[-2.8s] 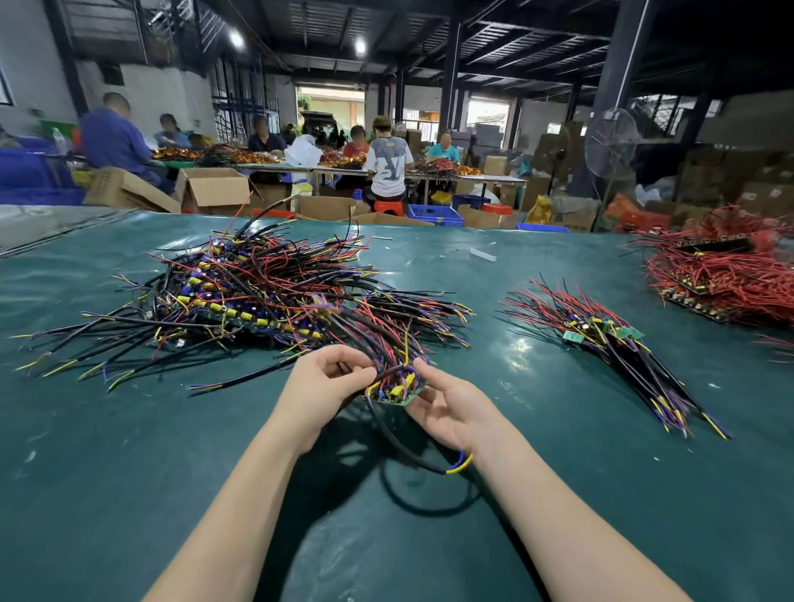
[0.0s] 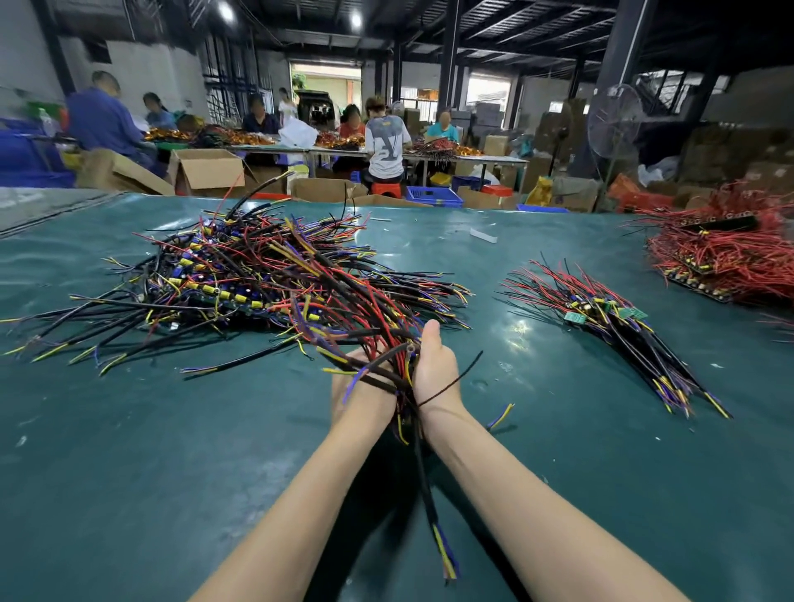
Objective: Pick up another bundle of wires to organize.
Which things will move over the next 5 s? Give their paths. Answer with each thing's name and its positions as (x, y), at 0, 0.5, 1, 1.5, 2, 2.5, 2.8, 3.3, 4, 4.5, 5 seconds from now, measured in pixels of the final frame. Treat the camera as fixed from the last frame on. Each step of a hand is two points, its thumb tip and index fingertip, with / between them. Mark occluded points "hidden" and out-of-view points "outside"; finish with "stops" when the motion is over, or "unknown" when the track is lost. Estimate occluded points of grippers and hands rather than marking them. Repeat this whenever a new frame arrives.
circuit board strip with wires: (387, 366) (382, 365) (382, 368) (289, 348) (286, 365) stops
circuit board strip with wires: (408, 362) (405, 361) (406, 365) (424, 336) (378, 331) (375, 346) (374, 352) (376, 367) (376, 339) stops
single small circuit board with wires: hidden hidden hidden hidden hidden hidden hidden (475, 326) (385, 338) (392, 372) (403, 362)
right hand: (430, 317)/(397, 353) (421, 316)/(385, 346) (423, 314)/(389, 338) (449, 331)/(443, 336) (399, 340)/(403, 328) (397, 335)/(394, 349) (400, 333)/(381, 348) (451, 319)/(445, 324) (388, 352)/(388, 308) (387, 354)/(373, 344) (405, 343)/(410, 342)

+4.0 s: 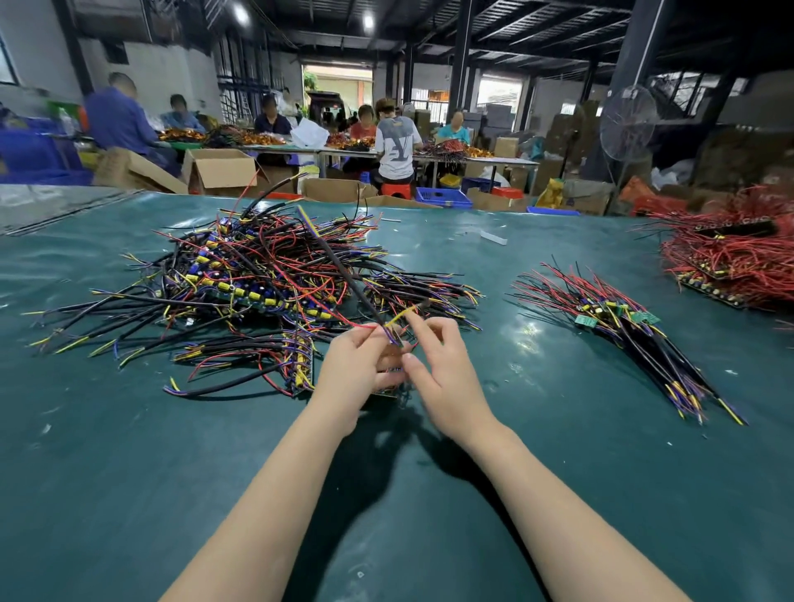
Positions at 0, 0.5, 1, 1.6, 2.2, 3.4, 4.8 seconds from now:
single small circuit board with wires: (397, 338) (404, 371) (414, 362) (407, 370) (405, 386) stops
left hand: (389, 327)/(407, 331) (409, 347)/(416, 358) (425, 378)/(433, 367) (416, 351)/(422, 363) (414, 377)/(438, 390) (424, 371)/(443, 376) (423, 366)/(420, 377)
right hand: (400, 351)/(400, 308) (399, 353)/(386, 343) (416, 343)/(422, 342) (409, 343)/(413, 330) (435, 330)/(449, 332) (456, 321)/(465, 330) (475, 307)/(462, 324)

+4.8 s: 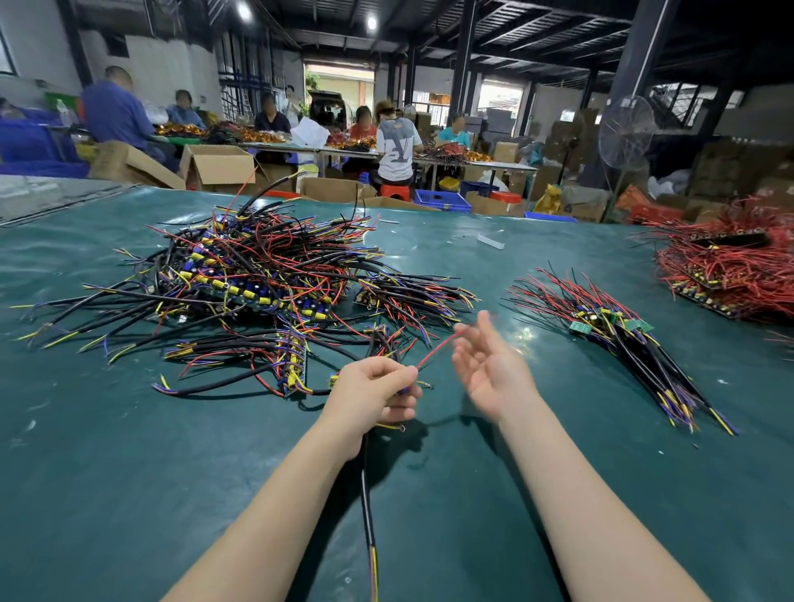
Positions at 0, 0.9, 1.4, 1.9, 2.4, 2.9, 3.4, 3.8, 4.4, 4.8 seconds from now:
single small circuit board with wires: (399, 390) (402, 374) (414, 398) (406, 404) (402, 401) (390, 392) (397, 404) (387, 360) (341, 333) (339, 330)
left hand: (417, 369)/(414, 380) (411, 356)/(418, 362) (427, 386)/(435, 392) (419, 384)/(445, 395) (402, 391)/(434, 391) (401, 375)/(421, 377) (416, 389)/(434, 401) (390, 331)/(403, 333) (345, 312)/(344, 289) (355, 322)/(353, 330)
right hand: (471, 311)/(458, 328) (404, 352)/(403, 355) (468, 327)/(475, 325) (474, 323)/(481, 323) (487, 324)/(487, 326) (424, 339)/(415, 342) (457, 328)/(458, 329) (415, 338)/(405, 359) (365, 375)/(365, 383) (383, 358)/(388, 351)

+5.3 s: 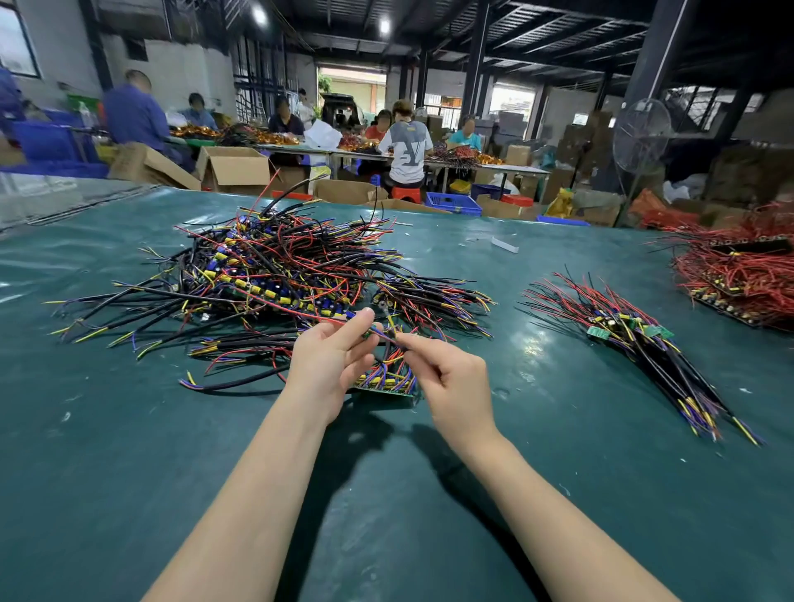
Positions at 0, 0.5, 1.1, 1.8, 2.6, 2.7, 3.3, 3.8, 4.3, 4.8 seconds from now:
single small circuit board with wires: (366, 325) (359, 320) (348, 332) (318, 342) (256, 339) (260, 338) (389, 380) (410, 360) (426, 352) (435, 351)
left hand: (368, 307)/(360, 319) (370, 312)/(367, 310) (366, 330)/(372, 316) (346, 306)/(331, 342) (262, 327)/(231, 327) (269, 328)/(237, 327) (444, 389)/(414, 383) (420, 386)/(401, 354) (412, 363)/(408, 368) (419, 384)/(426, 386)
right hand: (406, 350)/(392, 332) (400, 356)/(378, 337) (387, 358)/(381, 356) (376, 373)/(361, 379) (363, 414)/(368, 438) (350, 424)/(367, 450) (387, 347)/(394, 375) (414, 348)/(417, 364) (428, 339)/(420, 335) (419, 360)/(418, 334)

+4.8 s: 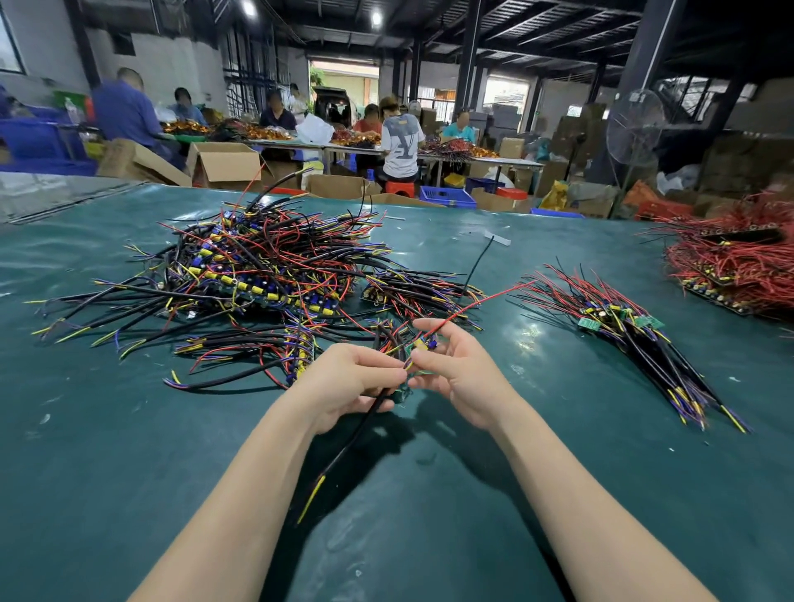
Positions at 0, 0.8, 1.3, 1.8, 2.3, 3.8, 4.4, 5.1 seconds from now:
single small circuit board with wires: (423, 345) (430, 347) (456, 341) (487, 338) (484, 339) (406, 377) (401, 390) (396, 388)
left hand: (407, 378)/(413, 380) (420, 352)/(420, 377) (420, 365)/(428, 390) (392, 393)/(396, 413) (370, 417)/(380, 424) (403, 383)/(423, 383) (413, 372)/(425, 386) (412, 365)/(425, 371)
right hand: (407, 354)/(406, 328) (418, 354)/(421, 338) (447, 330)/(450, 326) (485, 331)/(485, 322) (482, 330)/(482, 324) (420, 339)/(425, 343) (441, 334)/(451, 338) (459, 323)/(463, 330)

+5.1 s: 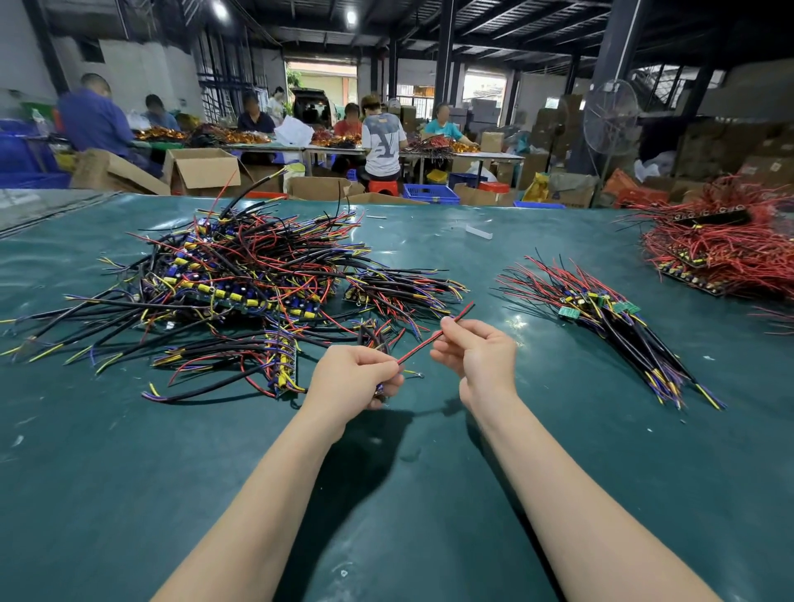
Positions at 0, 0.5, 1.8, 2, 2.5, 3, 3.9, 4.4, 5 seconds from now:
single small circuit board with wires: (378, 387) (382, 389) (360, 378) (370, 388) (388, 398) (344, 339) (360, 332) (507, 265) (601, 294)
left hand: (393, 363)/(406, 369) (391, 381)/(399, 395) (382, 362)/(388, 370) (393, 374)/(401, 375) (415, 376)/(423, 386) (336, 325)/(328, 320) (302, 308)/(339, 327) (273, 300)/(319, 309) (329, 327)/(346, 328)
right hand: (439, 318)/(442, 326) (447, 315)/(448, 320) (395, 338)/(396, 339) (443, 323)/(443, 322) (475, 312)/(464, 320) (358, 362)/(370, 354) (410, 346)/(402, 354) (523, 299)/(518, 305) (621, 317)/(624, 307)

